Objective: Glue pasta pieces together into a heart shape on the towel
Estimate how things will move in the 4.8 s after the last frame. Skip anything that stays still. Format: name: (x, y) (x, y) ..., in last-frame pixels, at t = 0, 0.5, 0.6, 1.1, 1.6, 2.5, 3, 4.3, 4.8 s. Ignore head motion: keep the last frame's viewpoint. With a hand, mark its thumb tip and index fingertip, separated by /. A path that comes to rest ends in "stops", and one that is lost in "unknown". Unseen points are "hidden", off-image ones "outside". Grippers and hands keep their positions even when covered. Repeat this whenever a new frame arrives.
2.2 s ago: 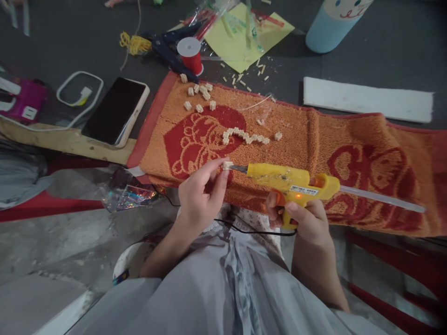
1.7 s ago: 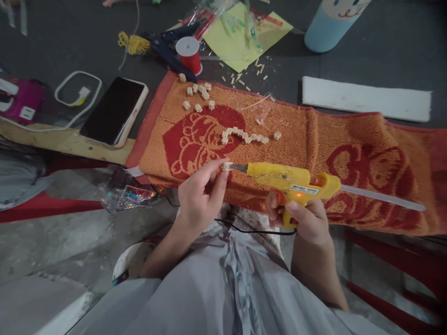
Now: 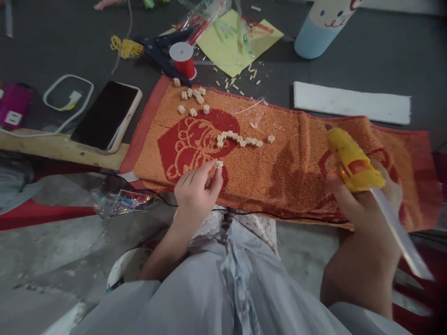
yellow hot glue gun: (353, 163) (329, 143) (323, 140) (327, 118) stops
curved chain of glued pasta pieces: (239, 140) (239, 140) (239, 140) (227, 133) (222, 136) (222, 138) (229, 133) (248, 155) (259, 184)
small ridged pasta piece: (219, 165) (219, 156) (219, 154) (218, 152) (219, 151) (219, 150) (218, 145) (229, 165) (238, 195)
left hand: (219, 171)/(217, 163) (218, 159)/(216, 156) (219, 159)/(216, 155) (218, 157)/(215, 155) (219, 155)/(215, 157) (219, 155)/(214, 158) (218, 148)/(212, 146) (229, 173)/(225, 159) (231, 199)/(244, 188)
right hand: (321, 179)/(340, 165) (324, 156)/(344, 135) (307, 146)/(315, 128) (223, 136)/(219, 132) (221, 139)/(222, 141) (221, 138)/(222, 140) (223, 132)/(221, 132) (246, 158)/(235, 158) (272, 193)/(251, 189)

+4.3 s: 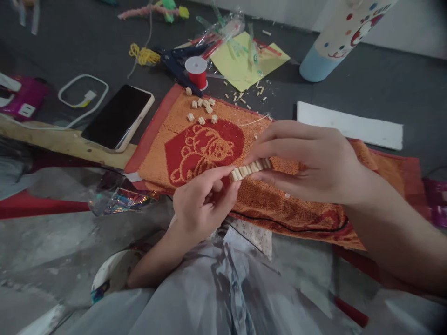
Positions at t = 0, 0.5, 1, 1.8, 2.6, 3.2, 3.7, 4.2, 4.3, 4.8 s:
curved chain of glued pasta pieces: (254, 167) (264, 195) (254, 173) (252, 166) (248, 153) (250, 152) (245, 156) stops
small ridged pasta piece: (235, 175) (245, 206) (233, 171) (231, 164) (224, 156) (224, 152) (226, 162) hidden hidden hidden
left hand: (234, 182)/(232, 169) (238, 209)/(250, 200) (237, 176)/(230, 177) (235, 168)/(230, 166) (238, 168)/(229, 164) (229, 169)/(226, 172) (178, 167)/(178, 170) unknown
right hand: (254, 171)/(242, 169) (276, 206)/(256, 200) (247, 176)/(252, 171) (239, 163)/(245, 164) (229, 147)/(230, 147) (230, 144)/(234, 143) (224, 158)/(229, 150) (236, 178)/(225, 155) (213, 196)/(202, 163) (261, 226)/(257, 236)

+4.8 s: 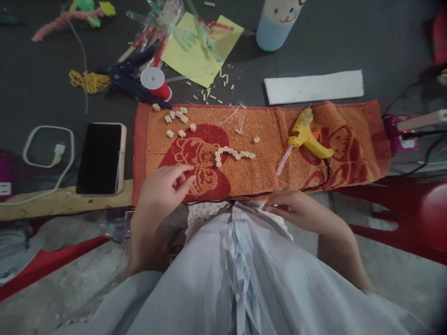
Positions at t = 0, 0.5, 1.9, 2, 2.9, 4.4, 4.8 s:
left hand: (194, 178)/(194, 173) (216, 170)/(222, 140) (217, 170)/(218, 145) (216, 170)/(218, 146) (206, 161)/(215, 152) (210, 162)/(222, 157) (213, 160)/(219, 161)
right hand: (267, 209)/(266, 217) (256, 168)/(256, 153) (244, 160)/(242, 156) (232, 167)/(234, 165) (226, 168)/(222, 167) (215, 171)/(223, 167) (218, 168)/(223, 170)

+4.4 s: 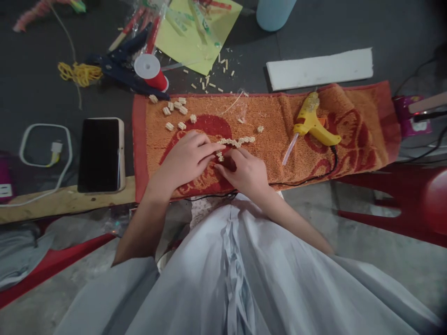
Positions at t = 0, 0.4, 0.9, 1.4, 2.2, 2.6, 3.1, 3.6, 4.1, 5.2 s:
left hand: (212, 154)/(224, 148) (215, 152)/(221, 153) (215, 152)/(222, 154) (215, 152)/(222, 155) (214, 148)/(218, 145) (213, 147)/(218, 144) (209, 156)/(211, 153) (209, 167)/(215, 163) stops
right hand: (217, 164)/(226, 159) (220, 160)/(226, 162) (223, 159)/(225, 162) (222, 159)/(224, 161) (220, 160)/(224, 162) (220, 160)/(224, 161) (221, 162)/(226, 162) (227, 167)/(225, 164) (231, 168)/(224, 164) (243, 169)/(244, 175)

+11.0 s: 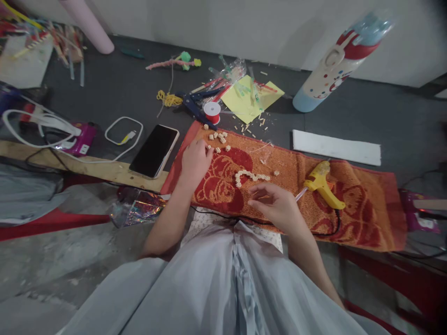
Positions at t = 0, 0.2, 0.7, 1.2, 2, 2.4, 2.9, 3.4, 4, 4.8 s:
small ridged pasta piece: (208, 147) (212, 149) (228, 168) (238, 180) (244, 193) (242, 189) stops
left hand: (211, 148)/(208, 150) (211, 152)/(212, 150) (224, 170)/(229, 163) (235, 178)/(234, 178) (228, 190)/(232, 188) (235, 185)/(239, 180) (233, 187)/(238, 184) stops
right hand: (249, 200)/(248, 194) (247, 196)/(244, 192) (241, 186)/(238, 182) (242, 186)/(239, 180) (244, 195)/(245, 195) (242, 191)/(244, 191) stops

